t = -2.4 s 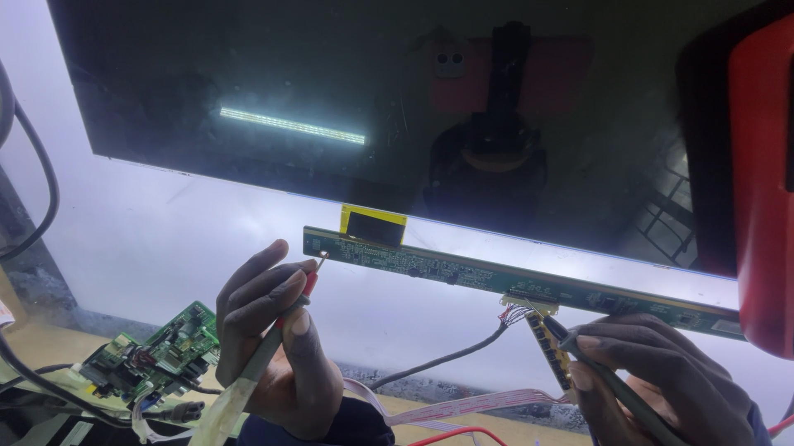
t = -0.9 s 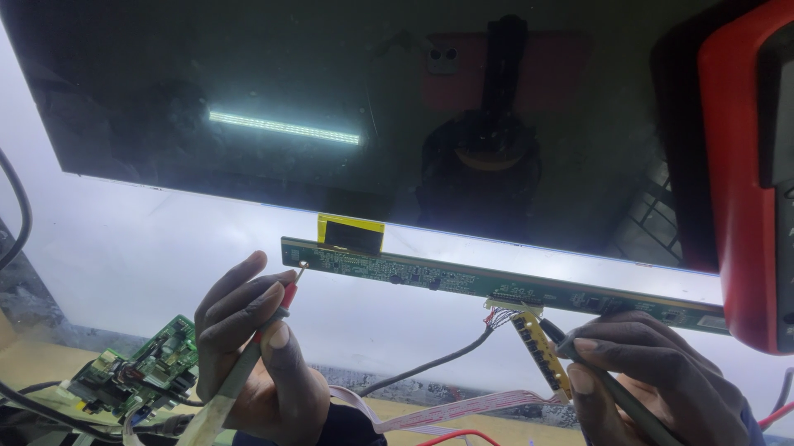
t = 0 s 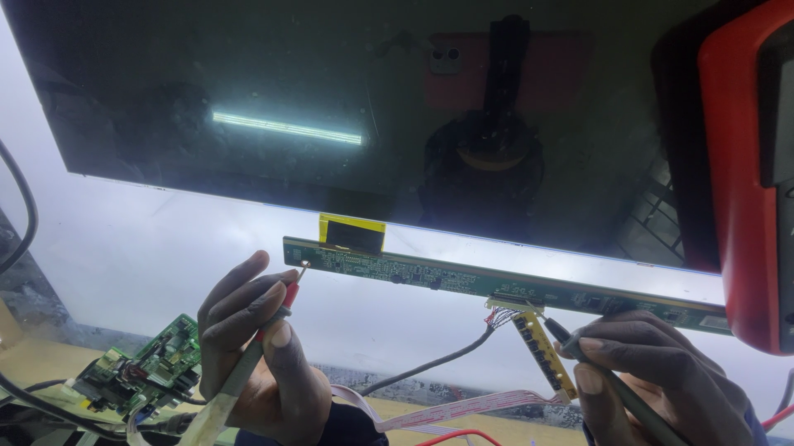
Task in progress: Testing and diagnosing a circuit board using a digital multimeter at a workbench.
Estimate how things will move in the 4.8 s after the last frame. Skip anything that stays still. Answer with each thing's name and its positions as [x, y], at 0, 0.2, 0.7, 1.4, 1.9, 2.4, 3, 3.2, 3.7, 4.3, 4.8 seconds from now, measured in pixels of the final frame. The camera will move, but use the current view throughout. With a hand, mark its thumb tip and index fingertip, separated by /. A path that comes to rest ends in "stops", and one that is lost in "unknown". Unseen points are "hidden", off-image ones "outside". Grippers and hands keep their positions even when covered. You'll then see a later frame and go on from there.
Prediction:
red multimeter probe with taped handle: [251, 357] [251, 356] [261, 354] [263, 357] [267, 361] [268, 361] [267, 361] [267, 357] [263, 351] [264, 352] [268, 355]
black multimeter probe: [604, 378] [605, 378] [640, 420] [682, 437] [689, 433] [693, 432] [702, 437] outside outside outside outside
red and black digital multimeter: [751, 180] [751, 180] [751, 180] [751, 180] [751, 180] [751, 180] [751, 180] [751, 180] [759, 172] outside outside
left hand: [277, 321]/[280, 296] [276, 319]/[282, 296] [283, 326]/[281, 302] [284, 325]/[282, 302] [288, 324]/[282, 304] [290, 323]/[284, 304] [291, 324]/[281, 301] [292, 320]/[278, 297] [280, 324]/[263, 304] [280, 324]/[265, 302] [290, 329]/[276, 299]
right hand: [583, 360]/[590, 345] [583, 361]/[592, 344] [604, 398]/[611, 396] [644, 405]/[648, 417] [658, 403]/[655, 410] [663, 403]/[661, 406] [666, 396]/[669, 411] [687, 417]/[688, 426] outside outside outside

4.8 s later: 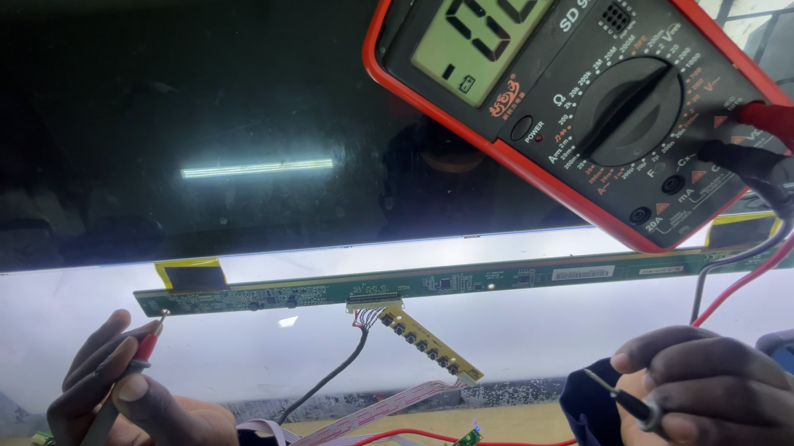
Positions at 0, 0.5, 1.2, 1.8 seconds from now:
red multimeter probe with taped handle: [114, 404] [118, 402] [122, 400] [128, 393]
black multimeter probe: [676, 430] [654, 417] [664, 415] outside
right hand: [687, 432]/[665, 424] [648, 426]/[643, 397] [661, 420]/[655, 382] outside/[720, 442]

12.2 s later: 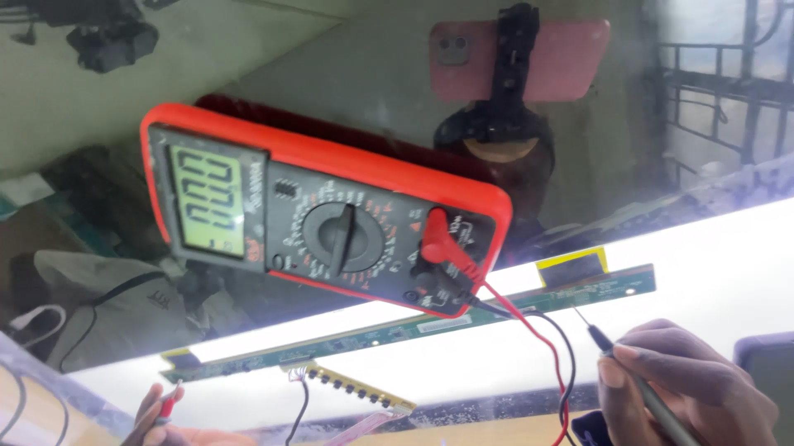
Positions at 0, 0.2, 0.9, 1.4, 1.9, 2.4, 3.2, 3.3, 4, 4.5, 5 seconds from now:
red multimeter probe with taped handle: hidden [147, 443] outside outside outside outside outside outside outside outside outside
black multimeter probe: [639, 384] [638, 370] [522, 385] [448, 394] [364, 416] [367, 405] [382, 391] [394, 387] [467, 363] [471, 361] [426, 407]
right hand: [608, 358]/[624, 351] [620, 353]/[641, 339] unknown

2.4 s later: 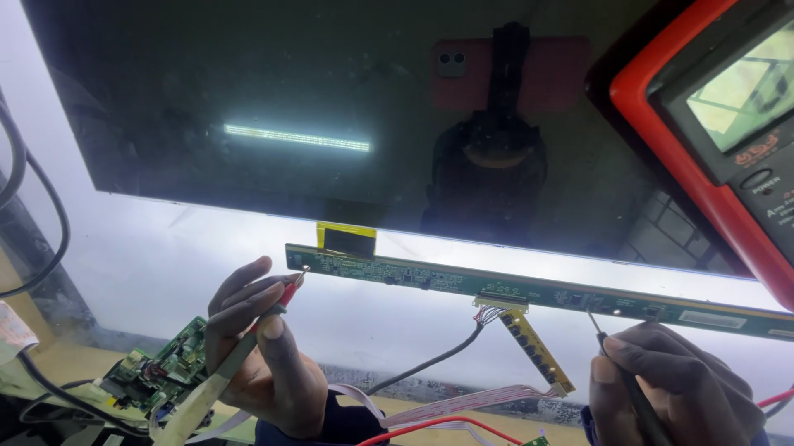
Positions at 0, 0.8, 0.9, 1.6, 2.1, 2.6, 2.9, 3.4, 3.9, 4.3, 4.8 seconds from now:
black multimeter probe: [628, 380] [623, 370] [628, 368] [649, 364] [652, 364] [616, 398] [532, 367] [521, 356] [517, 356] [517, 360] [510, 355]
right hand: [606, 350]/[614, 355] [614, 353]/[624, 344] [617, 354]/[626, 346] [639, 348]/[650, 338] [643, 359]/[647, 333] [610, 335]/[589, 332] [514, 348]/[514, 325] [500, 327]/[504, 310] [493, 323]/[491, 315] [491, 324]/[489, 317] [490, 323]/[482, 312]

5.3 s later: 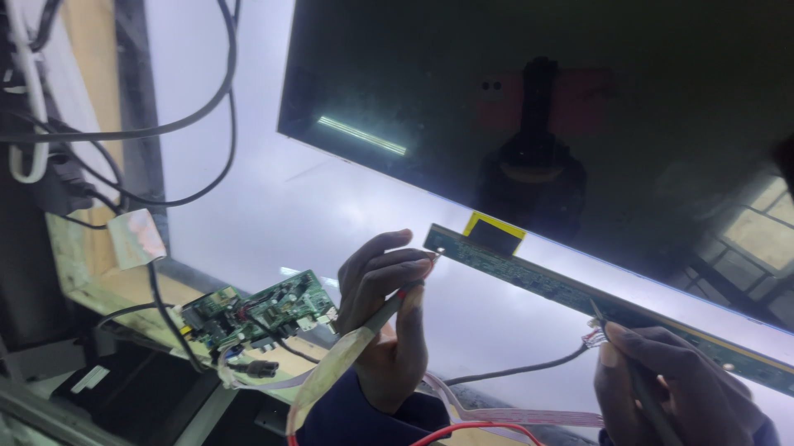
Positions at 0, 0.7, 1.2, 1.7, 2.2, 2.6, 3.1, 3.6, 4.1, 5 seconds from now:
black multimeter probe: [636, 378] [652, 386] [634, 377] [635, 378] [634, 376] [630, 377] [642, 380] [631, 380] [631, 380] [560, 352]
right hand: [612, 345]/[610, 331] [618, 340]/[622, 338] [614, 340]/[615, 332] [614, 342]/[616, 330] [614, 346]/[615, 333] [601, 342]/[610, 338] [608, 337]/[616, 335] [604, 340]/[608, 338] [606, 349]/[610, 334] [538, 334]/[545, 312]

